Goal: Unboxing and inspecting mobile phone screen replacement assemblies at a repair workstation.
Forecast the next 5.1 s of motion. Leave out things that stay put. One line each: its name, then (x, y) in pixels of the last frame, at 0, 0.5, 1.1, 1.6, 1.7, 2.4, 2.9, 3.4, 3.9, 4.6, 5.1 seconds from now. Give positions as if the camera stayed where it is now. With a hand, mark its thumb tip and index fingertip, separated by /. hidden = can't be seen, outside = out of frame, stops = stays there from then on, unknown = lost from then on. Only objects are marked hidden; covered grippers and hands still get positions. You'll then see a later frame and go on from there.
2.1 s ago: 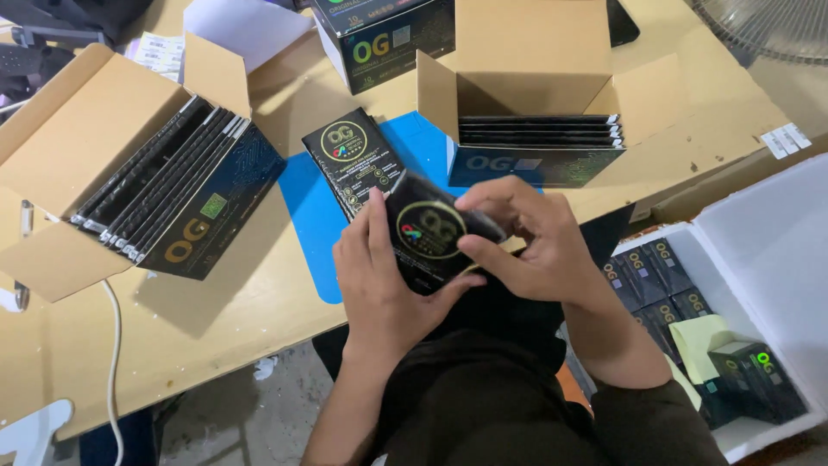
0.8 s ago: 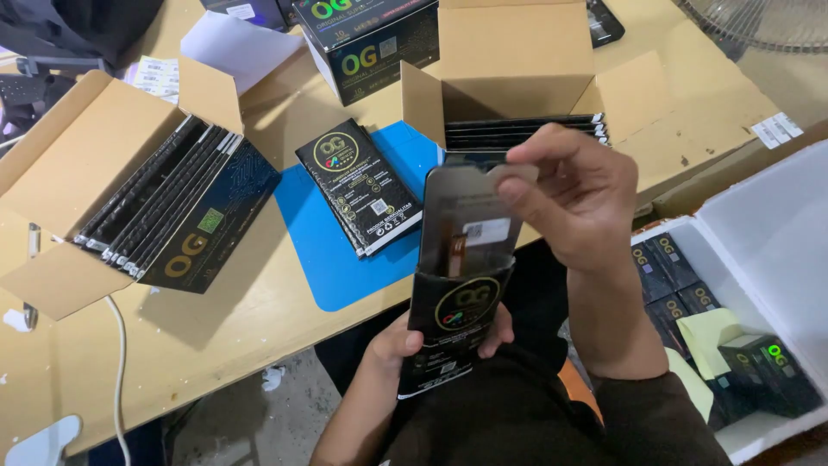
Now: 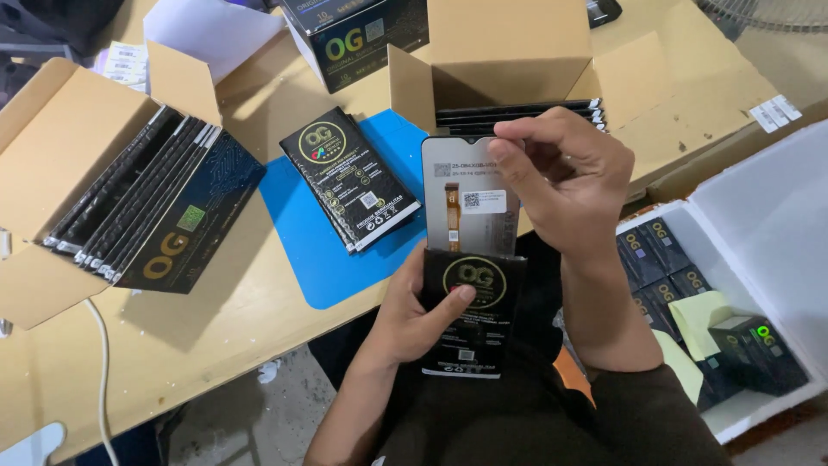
black OG screen sleeve: (471, 312) (497, 305) (499, 293) (503, 297) (503, 297) (497, 300) (493, 310) (465, 290) (483, 73) hidden hidden
phone screen with orange flex cable: (470, 207) (496, 226) (481, 195) (488, 205) (494, 203) (483, 218) (503, 221) hidden hidden hidden hidden
small white label sticker: (763, 119) (763, 119) (774, 121) outside outside (510, 231) (518, 238) hidden hidden hidden hidden
stack of black OG screen sleeves: (349, 179) (349, 179) (349, 179) (349, 179) (349, 179) (349, 179) (349, 179) (349, 179) (358, 167) (360, 179) (526, 36)
left hand: (467, 288)/(468, 252) (484, 298)/(483, 257) (495, 277)/(495, 255) (499, 279)/(502, 262) (500, 278)/(506, 262) (484, 286)/(492, 271) (490, 293)/(495, 274) (450, 286)/(401, 219) (355, 177)/(306, 166) (357, 232)/(303, 203) (426, 120)/(418, 43)
right hand: (490, 145)/(497, 123) (496, 318)/(487, 322) (757, 140)/(774, 121) outside (748, 167)/(778, 192) (496, 232)/(562, 192) (505, 252)/(562, 151) (488, 294)/(488, 219) (548, 55)/(513, 38) (383, 238)/(407, 152) (540, 86)/(567, 30)

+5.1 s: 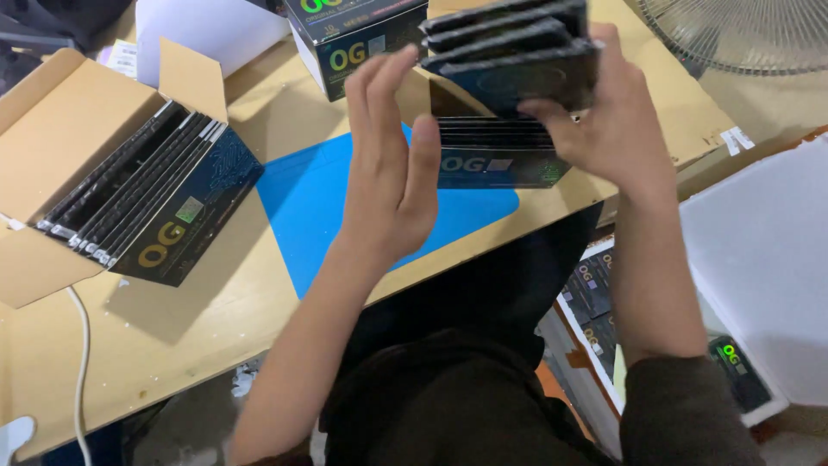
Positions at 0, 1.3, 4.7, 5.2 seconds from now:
stack of black OG screen sleeves: (511, 62) (494, 98) hidden hidden
black OG cardboard box: (505, 145) (498, 124) (694, 338) (705, 364)
left hand: (424, 126)/(418, 60) (497, 129)/(474, 90) (729, 372)/(728, 345) (659, 295)/(653, 262)
right hand: (523, 106)/(546, 59) (504, 145)/(504, 78) (706, 381)/(740, 332) (696, 392)/(750, 380)

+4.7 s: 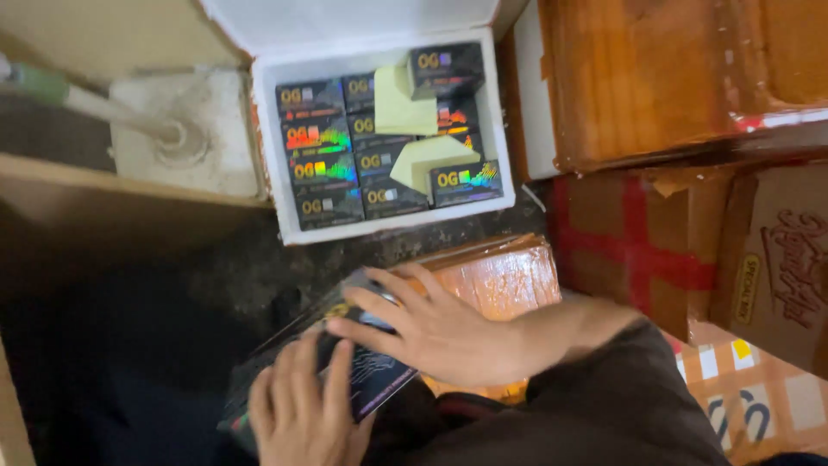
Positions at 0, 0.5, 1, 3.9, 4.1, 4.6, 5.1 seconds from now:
black OG cardboard box: (330, 362) (417, 139) (457, 131) hidden hidden hidden hidden
left hand: (372, 384)/(344, 343) (263, 380)/(211, 369) unknown
right hand: (390, 349)/(331, 318) (439, 173)/(441, 114) (431, 156)/(425, 142) outside outside outside outside

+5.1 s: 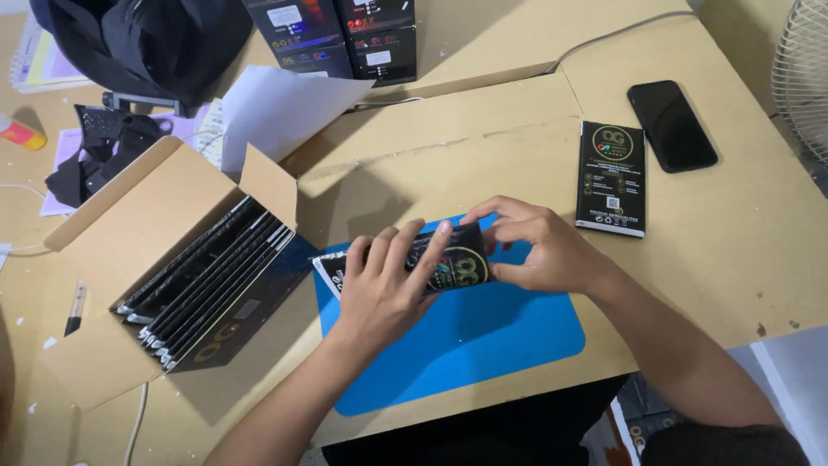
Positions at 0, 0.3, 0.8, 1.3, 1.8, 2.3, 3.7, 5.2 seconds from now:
black OG screen sleeve: (408, 263) (390, 250) (389, 262) (360, 202) (376, 265) stops
phone screen with orange flex cable: hidden (501, 183) (439, 197) (431, 208) (395, 168) (395, 186) (434, 212) (400, 243)
clear printed protective film: hidden (501, 183) (439, 197) (431, 208) (413, 283) (408, 282) (446, 215) (418, 246)
left hand: (441, 276)/(448, 226) (434, 265)/(410, 199) (395, 228)/(404, 210) (405, 262)/(413, 225) (371, 238)/(370, 209) (366, 251)/(367, 207) (388, 211)/(416, 203) (366, 235)/(380, 255)
right hand: (479, 266)/(474, 249) (553, 162)/(540, 168) (508, 188)/(501, 195) (496, 192)/(510, 189) (482, 299)/(476, 303) (486, 281)/(483, 281) (517, 187)/(523, 200) (454, 257)/(469, 217)

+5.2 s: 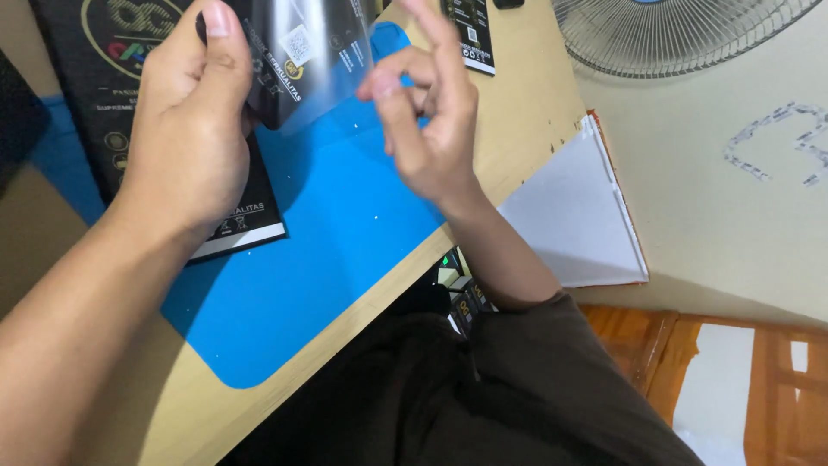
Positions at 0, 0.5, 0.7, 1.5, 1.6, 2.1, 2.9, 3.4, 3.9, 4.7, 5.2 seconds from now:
phone screen with orange flex cable: (291, 45) (307, 35) (309, 35) outside outside outside outside (317, 5) outside outside outside
clear printed protective film: (321, 54) (335, 38) (331, 40) outside outside outside outside (317, 5) (330, 6) outside outside
left hand: (215, 20)/(235, 82) (225, 10)/(262, 57) (231, 12)/(291, 6) outside outside outside (249, 38)/outside (274, 44)/outside (241, 42)/(260, 25) (255, 23)/outside (270, 43)/outside
right hand: (381, 76)/(399, 0) (421, 11)/(389, 50) (421, 7)/(375, 52) outside outside (398, 4)/(392, 23) (371, 13)/outside outside outside (353, 92)/(330, 55) (355, 39)/outside

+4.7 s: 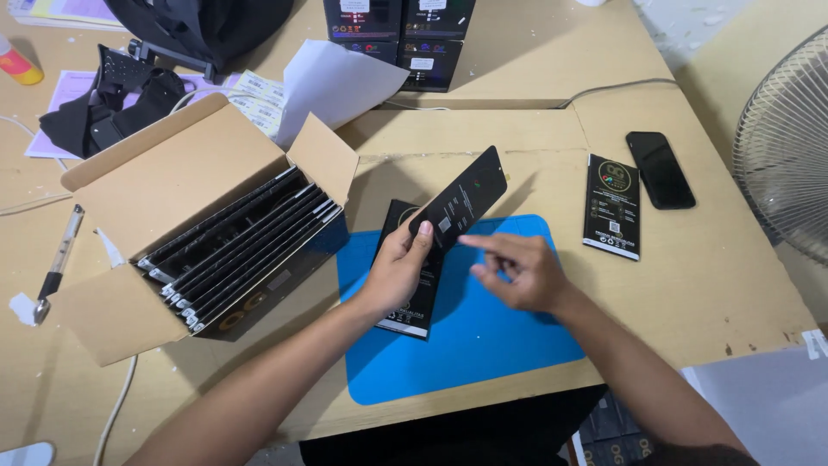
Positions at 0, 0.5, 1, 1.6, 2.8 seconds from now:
phone screen with orange flex cable: (457, 203) (464, 210) (484, 236) (487, 219) (494, 197)
clear printed protective film: (457, 203) (464, 210) (484, 236) hidden hidden
left hand: (427, 222)/(443, 198) (431, 231)/(445, 201) (424, 223)/(455, 223) (470, 258)/(482, 242) (491, 274)/(495, 258)
right hand: (477, 260)/(468, 239) (491, 231)/(489, 193) (538, 229)/(541, 215) (502, 261)/(501, 242) (500, 250)/(496, 255)

